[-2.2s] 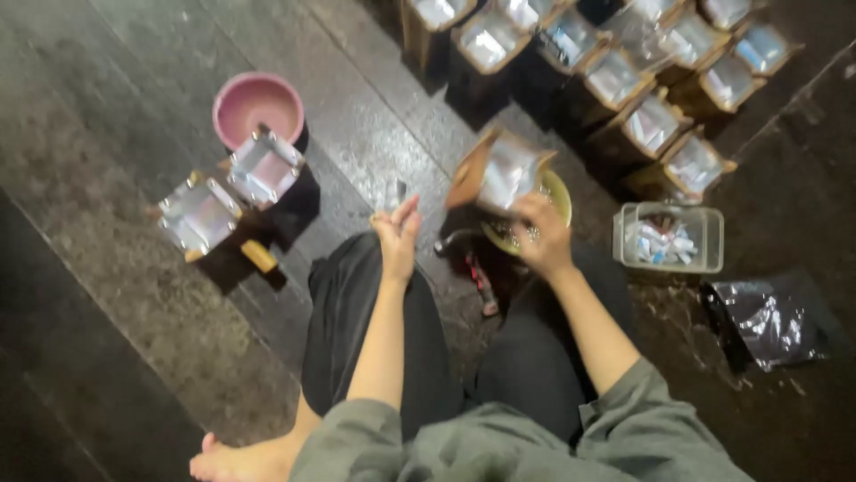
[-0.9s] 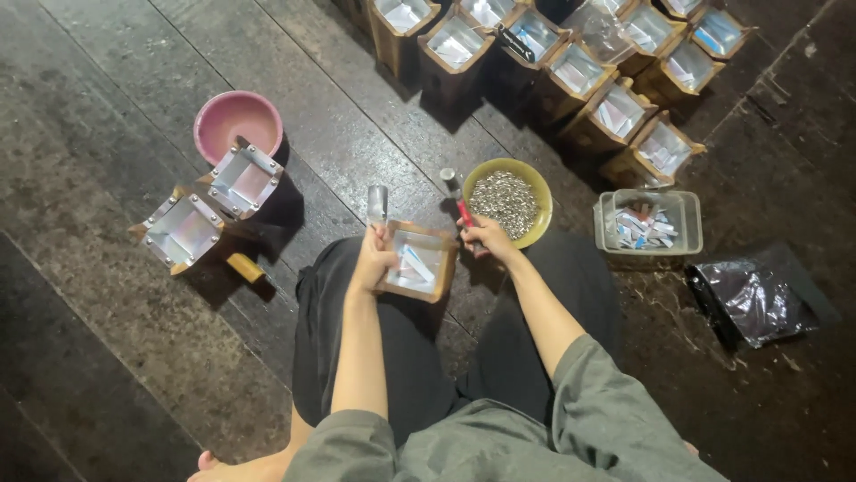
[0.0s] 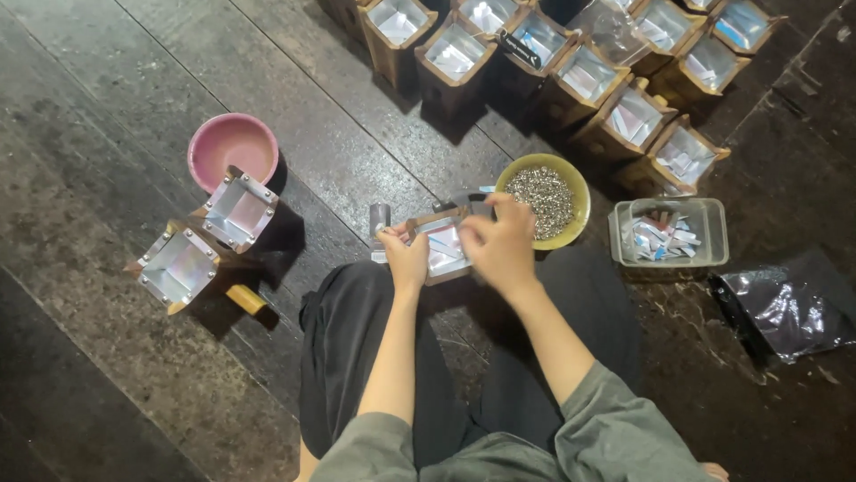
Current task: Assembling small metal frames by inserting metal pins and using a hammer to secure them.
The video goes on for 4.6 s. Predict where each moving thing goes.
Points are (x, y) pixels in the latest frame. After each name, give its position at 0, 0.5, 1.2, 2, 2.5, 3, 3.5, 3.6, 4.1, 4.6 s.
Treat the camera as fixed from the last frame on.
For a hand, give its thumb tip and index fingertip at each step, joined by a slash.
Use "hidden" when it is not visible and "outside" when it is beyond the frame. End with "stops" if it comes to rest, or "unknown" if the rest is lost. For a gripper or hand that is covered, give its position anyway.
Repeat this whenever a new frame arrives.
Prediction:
square wooden box with metal lining: (443, 245) (447, 242) (446, 236) (450, 224) (448, 219) (443, 208) stops
claw hammer with red and black handle: (477, 202) (477, 202) (477, 202) (477, 202) (477, 202) (477, 202) (477, 202) (477, 202) (486, 201) (489, 185)
left hand: (425, 235)/(400, 230) (417, 220)/(388, 223) (444, 284)/(432, 265) (458, 264)/(441, 260) (463, 256)/(441, 254) (462, 210)/(477, 215) (474, 215)/(480, 213) (474, 215)/(478, 212) (479, 222)/(488, 219) (474, 223)/(486, 217)
right hand: (464, 230)/(466, 231) (456, 239)/(460, 236) (469, 267)/(461, 271) (467, 250)/(473, 252) (465, 242)/(489, 223) (463, 234)/(480, 206) (465, 236)/(480, 203) (466, 236)/(481, 203) (478, 253)/(484, 232) (481, 225)/(489, 196)

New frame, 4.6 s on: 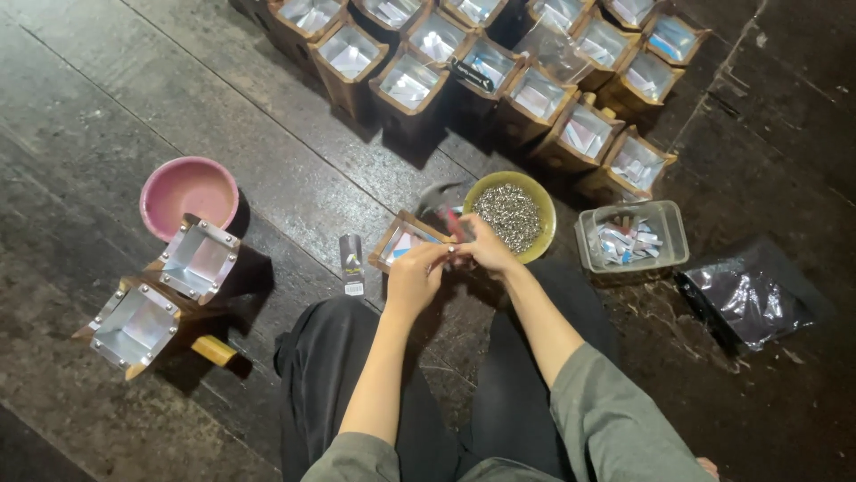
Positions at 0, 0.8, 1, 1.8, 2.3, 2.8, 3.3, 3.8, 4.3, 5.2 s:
square wooden box with metal lining: (407, 245) (409, 243) (407, 241) (425, 255) (431, 257) stops
claw hammer with red and black handle: (451, 222) (539, 289) (512, 271) (483, 339) (483, 339) (483, 339) (483, 339) (483, 339) (483, 339) (473, 360)
left hand: (442, 257)/(453, 251) (442, 257)/(454, 249) (442, 256)/(453, 249) (400, 267)/(386, 230) (454, 261)/(427, 232) (454, 260)/(442, 245) (455, 259)/(443, 243) (452, 258)/(442, 244) (451, 258)/(442, 244) (452, 261)/(436, 249)
right hand: (450, 255)/(455, 224) (523, 312)/(525, 275) (514, 289)/(511, 276) (488, 247)/(483, 243) (466, 226)/(460, 229) (499, 223)/(505, 222) (500, 214)/(502, 219) (461, 238)/(455, 242) (454, 238)/(453, 241) (457, 328)/(469, 326)

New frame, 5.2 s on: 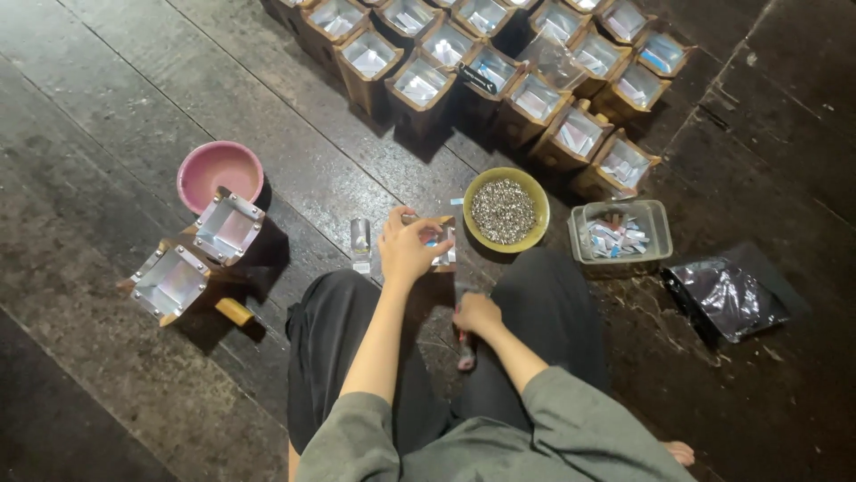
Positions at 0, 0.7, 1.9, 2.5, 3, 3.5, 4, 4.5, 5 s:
square wooden box with metal lining: (431, 245) (431, 244) (433, 243) (433, 249) (420, 265) (434, 272) stops
claw hammer with red and black handle: (465, 332) (509, 237) (471, 257) (561, 309) (564, 309) (541, 290) (548, 285) (563, 303) (569, 313)
left hand: (452, 245)/(437, 233) (450, 243)/(434, 233) (452, 247)/(435, 234) (412, 239)/(416, 215) (467, 256)/(469, 256) (448, 285)/(440, 272) (404, 276)/(373, 271) (419, 279)/(386, 260) (508, 308)/(514, 299)
right hand: (455, 319)/(466, 319) (507, 264)/(520, 219) (481, 283)/(481, 249) (554, 325)/(557, 312) (558, 327)/(587, 322) (535, 299)/(552, 292) (543, 291)/(559, 291) (547, 305)/(575, 296) (523, 292)/(517, 276)

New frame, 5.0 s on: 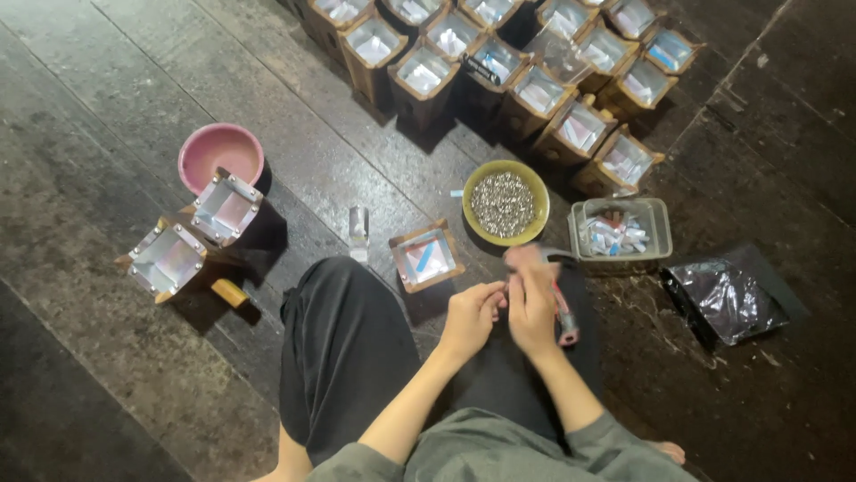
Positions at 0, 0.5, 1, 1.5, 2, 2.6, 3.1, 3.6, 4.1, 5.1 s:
claw hammer with red and black handle: (560, 303) (548, 271) (535, 274) (415, 269) (428, 264) (555, 320) (543, 313) stops
left hand: (500, 295)/(506, 286) (388, 245)/(387, 244) (395, 251)/(391, 245) (396, 253)/(399, 252) (396, 255)/(400, 252) (405, 252)/(400, 243) (398, 246)/(399, 241) (381, 246)/(389, 250) (407, 257)/(378, 253) (410, 261)/(381, 254)
right hand: (515, 280)/(511, 264) (536, 269)/(559, 278) (532, 282)/(529, 258) (431, 301)/(420, 261) (446, 297)/(441, 273) (556, 349)/(577, 334) (511, 211)/(514, 204) (518, 196)/(517, 201) (413, 244)/(412, 244) (431, 242)/(440, 262)

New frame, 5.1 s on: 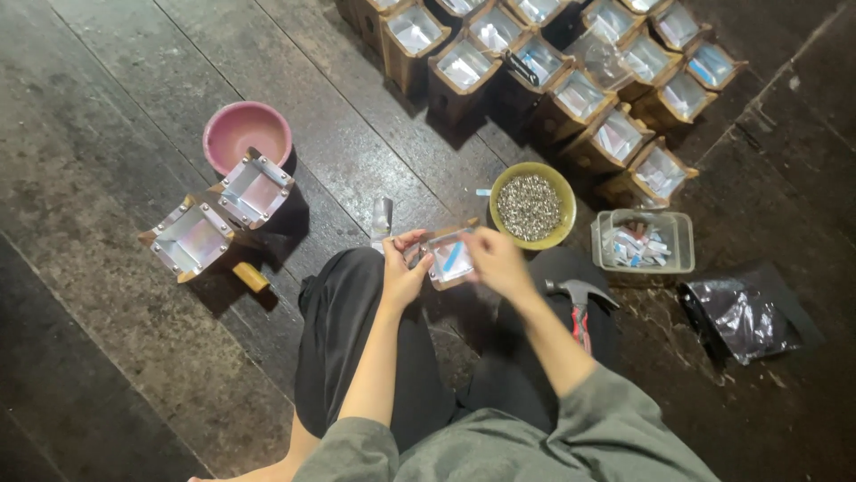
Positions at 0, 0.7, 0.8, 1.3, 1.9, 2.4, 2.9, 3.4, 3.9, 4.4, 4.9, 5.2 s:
claw hammer with red and black handle: (579, 316) (515, 281) (475, 278) (443, 270) (449, 281) (448, 270) (576, 301) (578, 315) (586, 326) stops
metal strip with blue backing: (452, 257) (452, 257) (452, 257) (452, 257) (452, 257) (452, 257) (452, 257) (453, 262) (454, 267) (457, 269) stops
left hand: (433, 256)/(404, 248) (442, 256)/(411, 244) (442, 258)/(410, 245) (447, 261)/(411, 245) (461, 289)/(420, 252) (464, 288)/(422, 251) (467, 288)/(420, 258) (445, 253)/(443, 242) (448, 274)/(436, 263) (461, 279)/(442, 272) (458, 284)/(440, 280) (457, 286)/(435, 282)
right hand: (460, 239)/(468, 260) (521, 311)/(521, 276) (497, 307)/(491, 272) (471, 300)/(464, 271) (470, 305)/(468, 306) (471, 299)/(465, 276) (576, 330)/(578, 313) (570, 342)/(586, 336) (574, 335)/(598, 300) (469, 274)/(466, 267) stops

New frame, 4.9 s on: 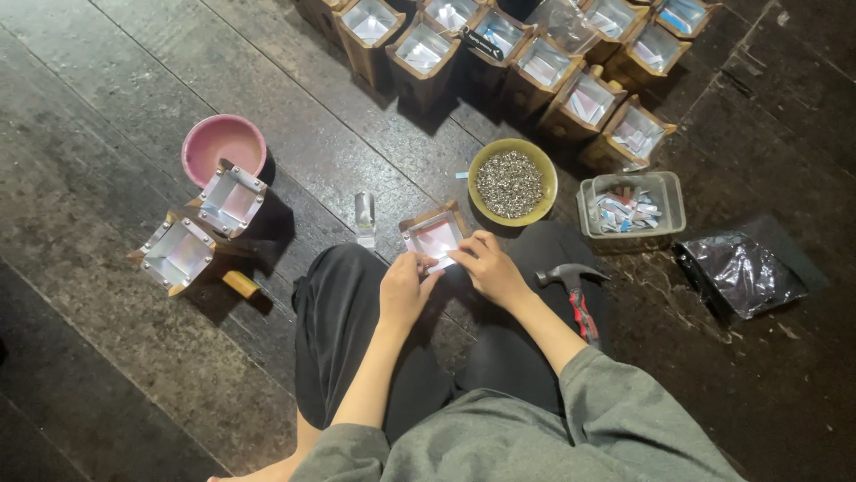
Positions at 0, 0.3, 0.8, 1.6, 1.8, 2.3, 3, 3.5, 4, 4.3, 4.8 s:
square wooden box with metal lining: (436, 237) (435, 238) (434, 234) (434, 224) (432, 224) (429, 223) (427, 224) (427, 223) (422, 218) stops
metal strip with blue backing: (440, 264) (440, 263) (441, 259) (452, 237) (452, 236) (451, 234) (450, 232) (447, 233) (448, 235) (448, 235) (451, 229)
left hand: (444, 273)/(424, 271) (443, 276)/(419, 273) (444, 269)/(425, 265) (457, 247)/(443, 247) (457, 243)/(441, 244) (455, 239)/(438, 241) (453, 241)/(438, 243) (412, 233)/(418, 237) (449, 213)/(450, 209) (450, 213)/(449, 211) (453, 214)/(448, 217)
right hand: (458, 260)/(451, 257) (457, 260)/(454, 258) (456, 257)/(452, 253) (453, 236)/(470, 219) (453, 231)/(468, 212) (453, 229)/(464, 210) (446, 230)/(458, 201) (446, 228)/(456, 200) (448, 227)/(458, 198) (448, 229)/(458, 198) (511, 276)/(516, 254)

